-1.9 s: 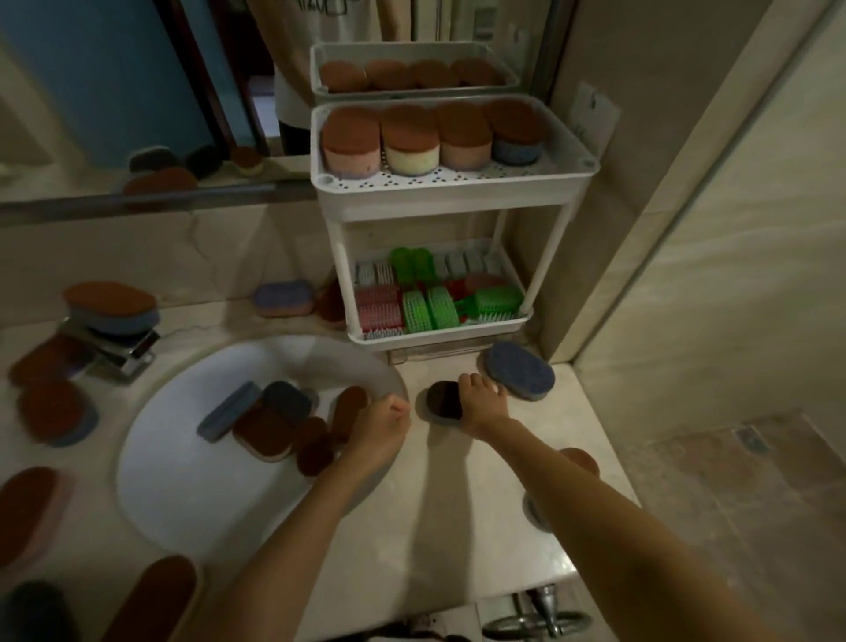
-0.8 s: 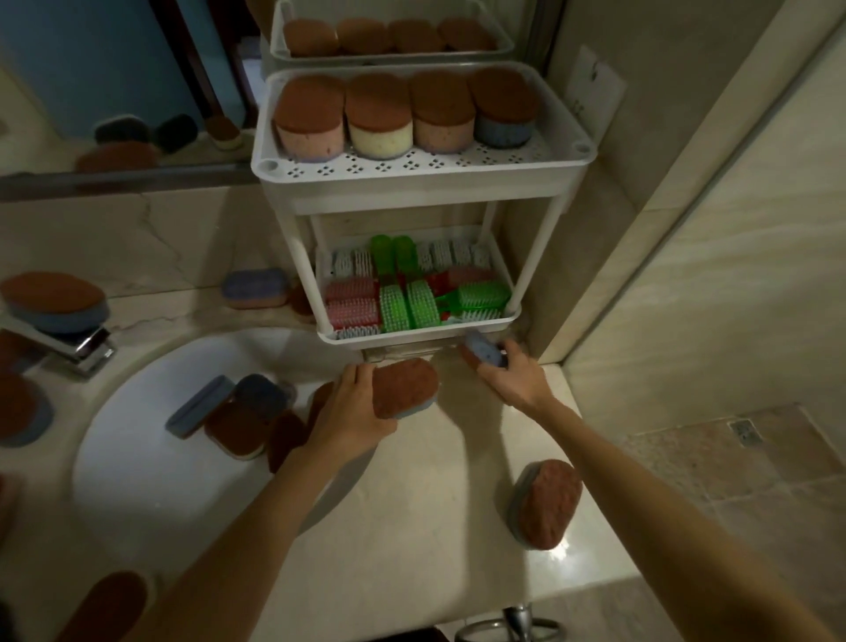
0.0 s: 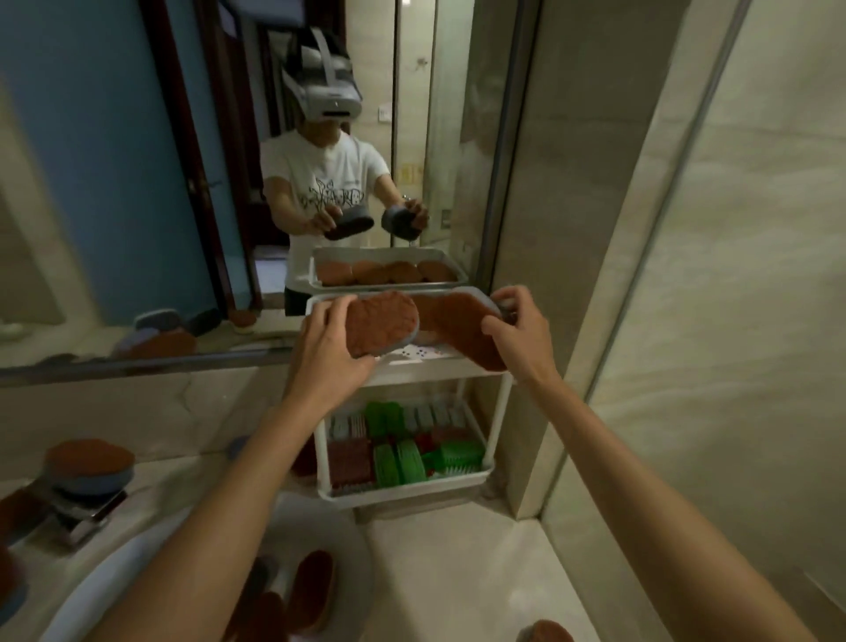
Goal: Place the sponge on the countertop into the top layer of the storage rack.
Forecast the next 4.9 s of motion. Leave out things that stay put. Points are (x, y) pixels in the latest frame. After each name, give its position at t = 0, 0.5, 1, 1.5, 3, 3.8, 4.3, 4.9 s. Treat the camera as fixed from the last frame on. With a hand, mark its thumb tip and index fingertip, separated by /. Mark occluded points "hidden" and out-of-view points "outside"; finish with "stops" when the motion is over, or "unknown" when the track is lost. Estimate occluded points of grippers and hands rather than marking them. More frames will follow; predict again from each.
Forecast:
brown-topped blue sponge: (381, 323) (384, 336) (393, 348) (397, 348) (363, 348) stops
brown-topped blue sponge: (473, 331) (454, 332) (449, 343) (443, 343) (456, 344) (456, 344) (456, 344) hidden
brown-topped blue sponge: (546, 633) hidden hidden hidden outside (198, 612) (356, 330) (442, 328)
brown-topped yellow sponge: outside outside outside outside outside outside (275, 325) (357, 293)
left hand: (375, 352)/(356, 294) (364, 356)/(367, 312) (377, 346)/(386, 334) (377, 345)/(388, 336) outside outside (290, 351)/(249, 300) (369, 314)/(340, 264)
right hand: (479, 317)/(488, 299) (453, 310)/(442, 314) (457, 320)/(434, 325) (452, 337)/(429, 335) outside/(321, 618) outside/(215, 581) (352, 365)/(363, 314) (454, 331)/(431, 307)

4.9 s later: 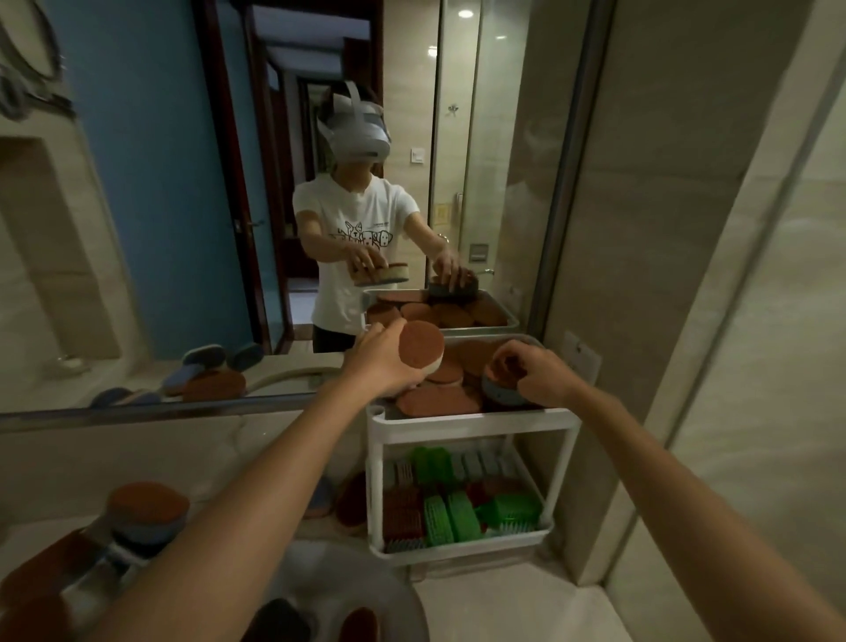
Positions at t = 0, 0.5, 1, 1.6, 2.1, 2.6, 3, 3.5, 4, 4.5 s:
brown-topped blue sponge: (506, 381) (531, 379) stops
brown-topped yellow sponge: (420, 344) (399, 331) (396, 343) stops
brown-topped yellow sponge: outside outside outside outside outside outside outside outside outside (64, 544)
brown-topped blue sponge: outside outside outside outside outside outside outside outside outside (193, 527)
left hand: (435, 367)/(404, 315) (425, 306)/(378, 317) (382, 338)/(382, 349) (388, 346)/(376, 356) (326, 358)/(339, 370) outside outside outside outside (69, 500)/(77, 500)
right hand: (520, 384)/(494, 358) (432, 313)/(418, 316) (407, 336)/(406, 352) (401, 339)/(410, 343) (383, 355)/(380, 336) outside outside outside outside (150, 577)/(200, 490)

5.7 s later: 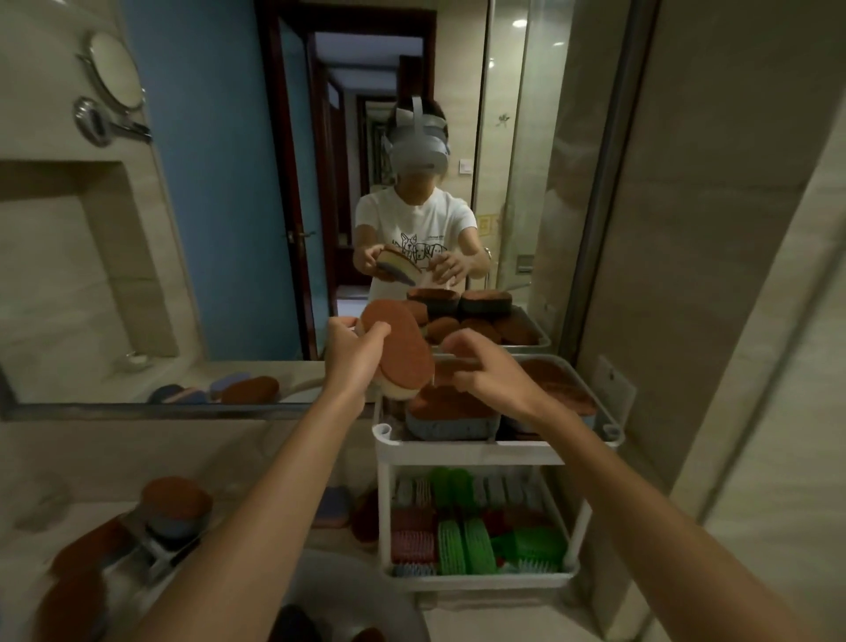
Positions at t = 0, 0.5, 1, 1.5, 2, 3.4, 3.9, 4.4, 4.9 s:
brown-topped yellow sponge: (398, 347) (466, 333) (447, 356) (447, 359) (458, 363) stops
brown and purple pink sponge: outside outside outside outside outside outside outside outside (160, 399)
brown-topped pink sponge: outside outside outside outside outside outside outside outside (217, 399)
left hand: (382, 318)/(363, 318) (409, 316)/(425, 322) (399, 356)/(413, 355) (392, 356)/(411, 353) (249, 396)/(272, 398) outside outside outside (166, 418)/(169, 406)
right hand: (441, 376)/(436, 346) (457, 337)/(482, 325) (434, 360)/(454, 337) (451, 354)/(446, 347) (313, 411)/(292, 402) outside outside outside (186, 427)/(218, 415)

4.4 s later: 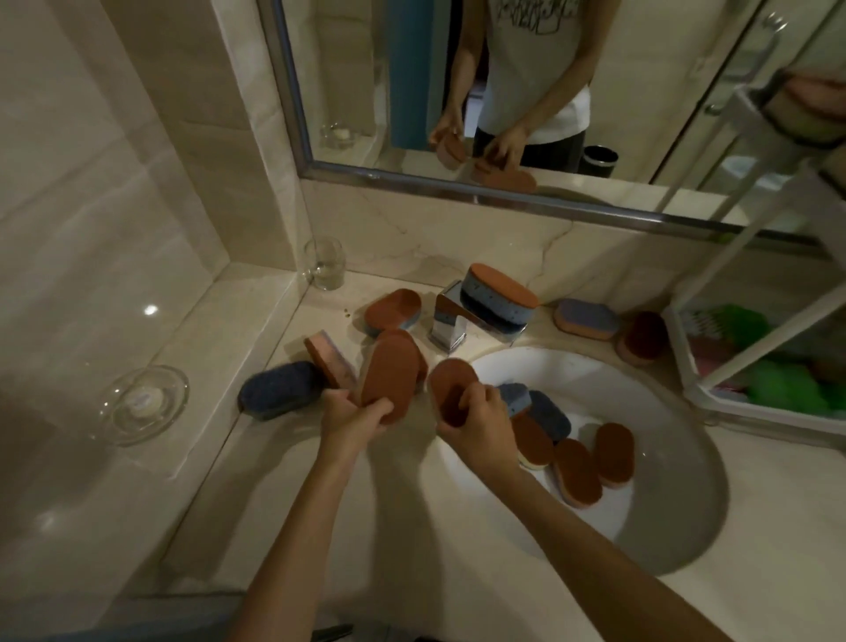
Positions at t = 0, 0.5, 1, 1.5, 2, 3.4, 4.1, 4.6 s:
brown and purple pink sponge: (390, 375) (786, 138) outside outside outside outside outside outside
brown-topped pink sponge: (452, 389) outside outside outside outside outside stops
left hand: (393, 403)/(368, 396) (718, 189)/(663, 176) outside outside outside outside (720, 254)/(757, 265) (541, 459)/(547, 463)
right hand: (437, 418)/(463, 396) (771, 204)/(833, 194) outside outside outside outside (801, 272)/(764, 258) (582, 460)/(599, 455)

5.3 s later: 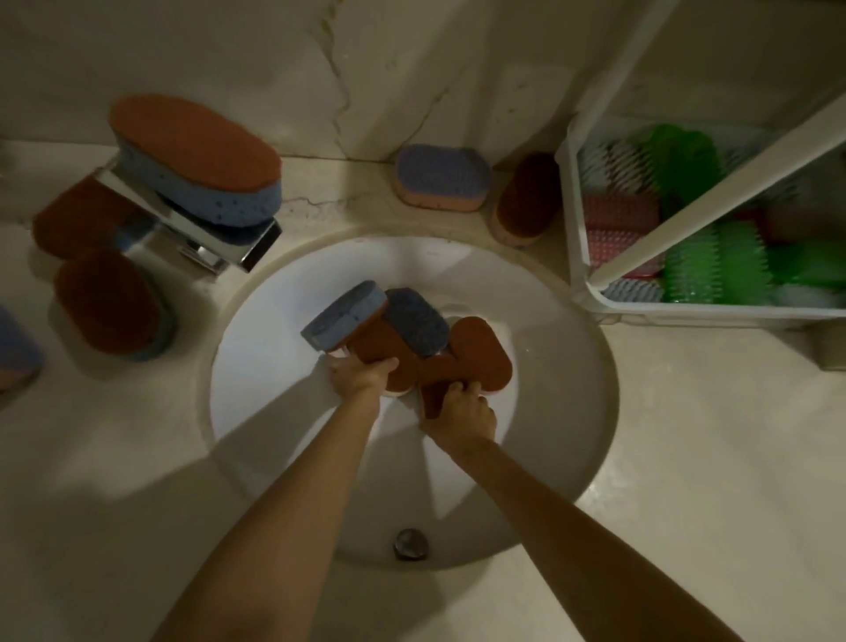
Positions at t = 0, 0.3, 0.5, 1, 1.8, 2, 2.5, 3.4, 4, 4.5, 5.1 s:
brown-topped yellow sponge: (383, 353) (376, 366) (393, 322) hidden hidden hidden hidden hidden hidden hidden hidden
brown-topped pink sponge: (440, 385) (449, 369) (478, 324) hidden hidden hidden hidden hidden hidden hidden hidden
brown-topped blue sponge: (344, 315) (344, 315) (344, 315) (344, 315) hidden hidden hidden hidden hidden (357, 307) (402, 294)
brown-topped pink sponge: (481, 352) (481, 352) (481, 352) (481, 352) hidden hidden hidden hidden hidden (473, 342) (497, 308)
left hand: (394, 353)/(338, 354) (385, 367)/(351, 356) (394, 325)/(363, 310) unknown
right hand: (422, 420)/(453, 391) (427, 389)/(472, 347) (441, 341)/(500, 299) unknown

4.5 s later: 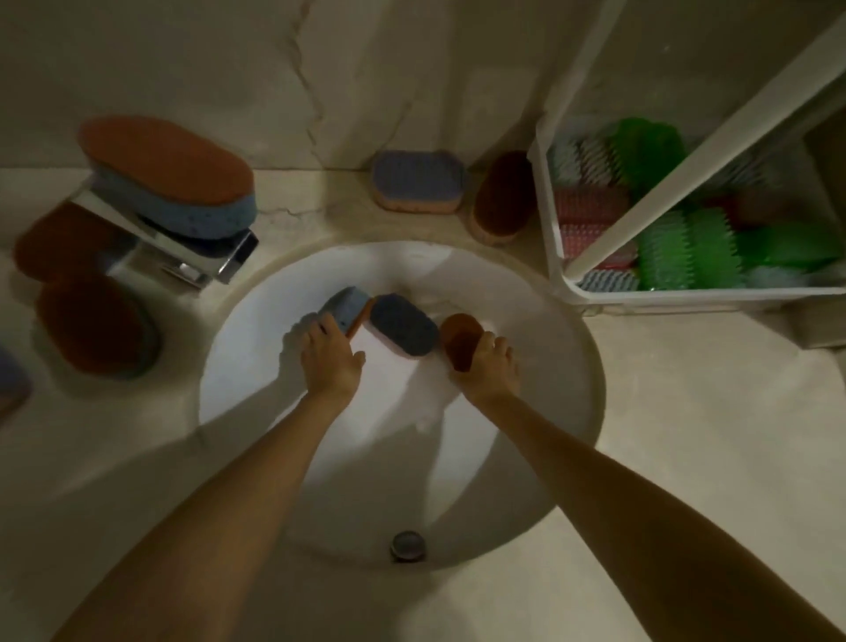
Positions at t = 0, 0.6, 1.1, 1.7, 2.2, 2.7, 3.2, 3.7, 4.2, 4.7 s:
brown-topped blue sponge: (344, 314) (381, 304) hidden hidden hidden hidden hidden hidden hidden hidden
brown-topped pink sponge: (461, 342) (479, 310) hidden hidden hidden hidden hidden hidden hidden hidden
left hand: (361, 346)/(322, 314) (386, 323)/(362, 309) unknown
right hand: (450, 369)/(488, 334) (461, 348)/(501, 314) outside unknown

